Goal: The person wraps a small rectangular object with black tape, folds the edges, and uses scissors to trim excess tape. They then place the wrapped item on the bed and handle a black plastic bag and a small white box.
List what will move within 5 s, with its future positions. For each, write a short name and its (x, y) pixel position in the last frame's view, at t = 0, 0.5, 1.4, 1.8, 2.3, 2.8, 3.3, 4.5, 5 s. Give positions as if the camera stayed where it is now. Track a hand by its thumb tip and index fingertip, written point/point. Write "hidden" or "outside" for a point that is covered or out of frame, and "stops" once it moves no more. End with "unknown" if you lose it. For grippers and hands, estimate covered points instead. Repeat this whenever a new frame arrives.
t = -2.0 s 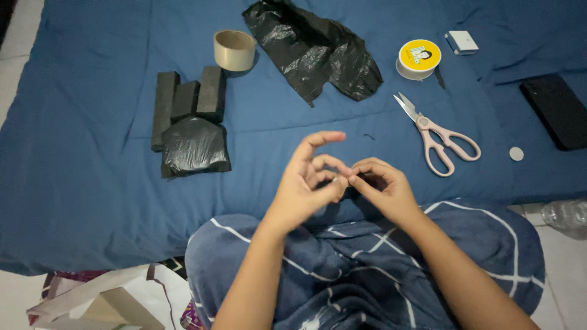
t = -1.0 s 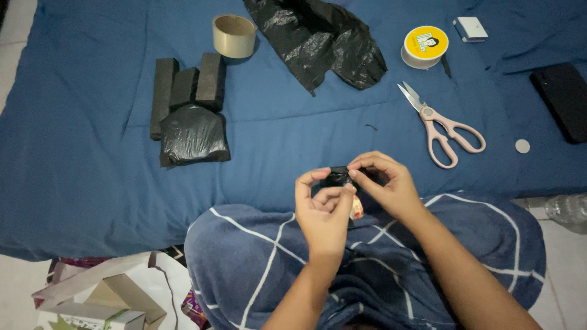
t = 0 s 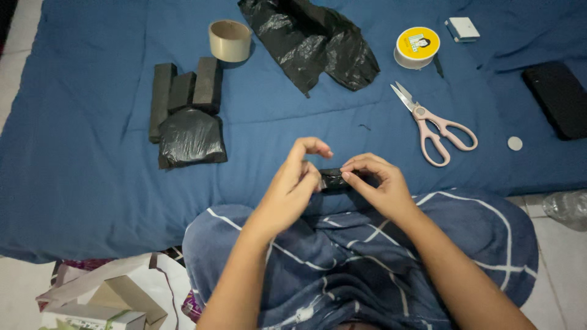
small black plastic-wrapped box: (338, 180) (339, 179) (339, 179) (338, 178) (337, 170) (333, 156) stops
small roll of clear tape: hidden hidden hidden hidden hidden (294, 151) (319, 162) (319, 165) (315, 166)
left hand: (316, 176)/(324, 150) (337, 182)/(336, 173) (337, 176)/(336, 169) (338, 168)/(337, 162) (332, 145)/(331, 143) (277, 131)/(277, 114) (328, 159)/(318, 127) (334, 155)/(326, 139) (323, 160)/(324, 144)
right hand: (347, 176)/(345, 171) (347, 176)/(345, 172) (346, 185)/(349, 168) (352, 168)/(351, 165) (346, 161)/(347, 149) (341, 143)/(346, 139) (341, 145)/(340, 136) (344, 134)/(344, 126) (345, 136)/(344, 127)

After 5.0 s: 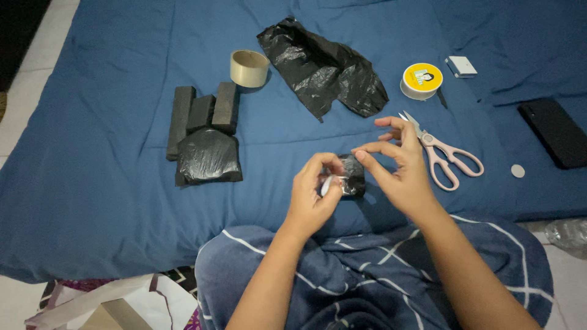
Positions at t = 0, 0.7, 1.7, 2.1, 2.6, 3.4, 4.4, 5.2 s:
small roll of clear tape: (328, 186) hidden (339, 200) (338, 202) (343, 208) (344, 215) (323, 207) (312, 206)
pink-handled scissors: (438, 149) (438, 149) (441, 151) (426, 203) (411, 206) (407, 205) (446, 154) (449, 155)
left hand: (336, 181)/(338, 166) (338, 183)/(357, 168) (338, 180)/(345, 164) (341, 185)/(344, 164) (347, 194)/(354, 174) (348, 199)/(357, 180) (327, 182)/(332, 147) (324, 173)/(326, 156)
right hand: (358, 159)/(357, 150) (360, 161)/(359, 152) (445, 166)/(452, 161) (429, 225)/(436, 216) (415, 227)/(418, 222) (414, 224)/(421, 220) (448, 169)/(470, 158) (368, 154)/(369, 148)

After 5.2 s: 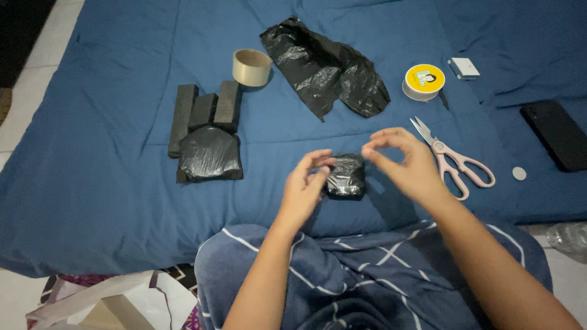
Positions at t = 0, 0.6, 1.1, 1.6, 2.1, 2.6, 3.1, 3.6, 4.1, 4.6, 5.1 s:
left hand: (325, 172)/(327, 156) (337, 177)/(330, 173) (337, 181)/(328, 160) (338, 180)/(332, 165) (337, 177)/(335, 167) (337, 176)/(331, 160) (334, 174)/(327, 156) (334, 173)/(334, 163) (334, 173)/(343, 165) stops
right hand: (369, 155)/(370, 149) (359, 171)/(383, 139) (364, 178)/(387, 129) (366, 175)/(392, 134) (366, 173)/(388, 128) (366, 172)/(384, 125) (364, 172)/(383, 127) (363, 170)/(381, 134) (361, 170)/(378, 136) (363, 167)/(379, 137) (353, 176)/(376, 138)

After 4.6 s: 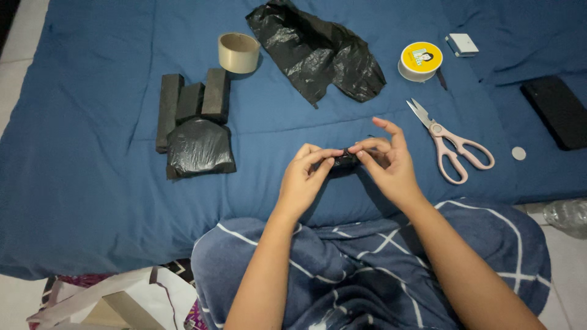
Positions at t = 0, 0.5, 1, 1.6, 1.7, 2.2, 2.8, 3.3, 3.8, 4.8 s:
left hand: (333, 160)/(340, 151) (333, 159)/(339, 152) (345, 163)/(339, 154) (341, 161)/(339, 153) (341, 160)/(338, 153) (342, 161)/(339, 153) (341, 164)/(339, 157) (345, 166)/(343, 159) stops
right hand: (360, 153)/(376, 122) (350, 163)/(372, 123) (352, 158)/(373, 124) (353, 157)/(373, 125) (355, 155)/(374, 125) (353, 158)/(370, 122) (388, 143)/(382, 128) (371, 164)/(364, 162) (363, 163)/(360, 161) (354, 164)/(360, 159)

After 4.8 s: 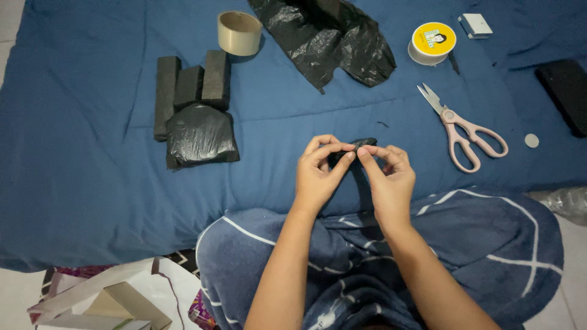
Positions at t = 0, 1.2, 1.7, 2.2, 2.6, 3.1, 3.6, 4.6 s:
left hand: (352, 156)/(350, 147) (348, 155)/(344, 145) (351, 155)/(347, 145) (351, 156)/(346, 145) (351, 156)/(346, 145) (347, 157)/(344, 146) (345, 166)/(343, 144) (345, 164)/(336, 150)
right hand: (361, 152)/(367, 147) (356, 151)/(366, 145) (357, 152)/(370, 144) (359, 151)/(378, 143) (359, 152)/(373, 134) stops

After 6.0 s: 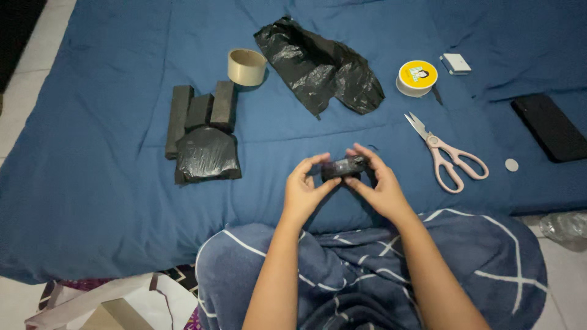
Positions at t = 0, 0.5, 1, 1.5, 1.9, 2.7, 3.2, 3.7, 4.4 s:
small black plastic-wrapped box: (344, 168) (341, 178) (334, 173) (339, 173) (342, 176) (340, 167) (347, 178) (343, 180) (345, 172)
left hand: (337, 183)/(327, 159) (330, 170)/(315, 150) (319, 164)/(320, 161) (327, 166)/(323, 159) (330, 169)/(327, 158) (330, 175)/(322, 173) (335, 176)/(330, 173) (332, 172)/(332, 176) (332, 171)/(332, 176)
right hand: (348, 181)/(356, 147) (367, 166)/(355, 156) (350, 190)/(352, 159) (349, 178)/(355, 164) (355, 169)/(355, 163) (370, 169)/(373, 158) (356, 182)/(366, 155) (360, 160)/(358, 152) (356, 171)/(359, 155)

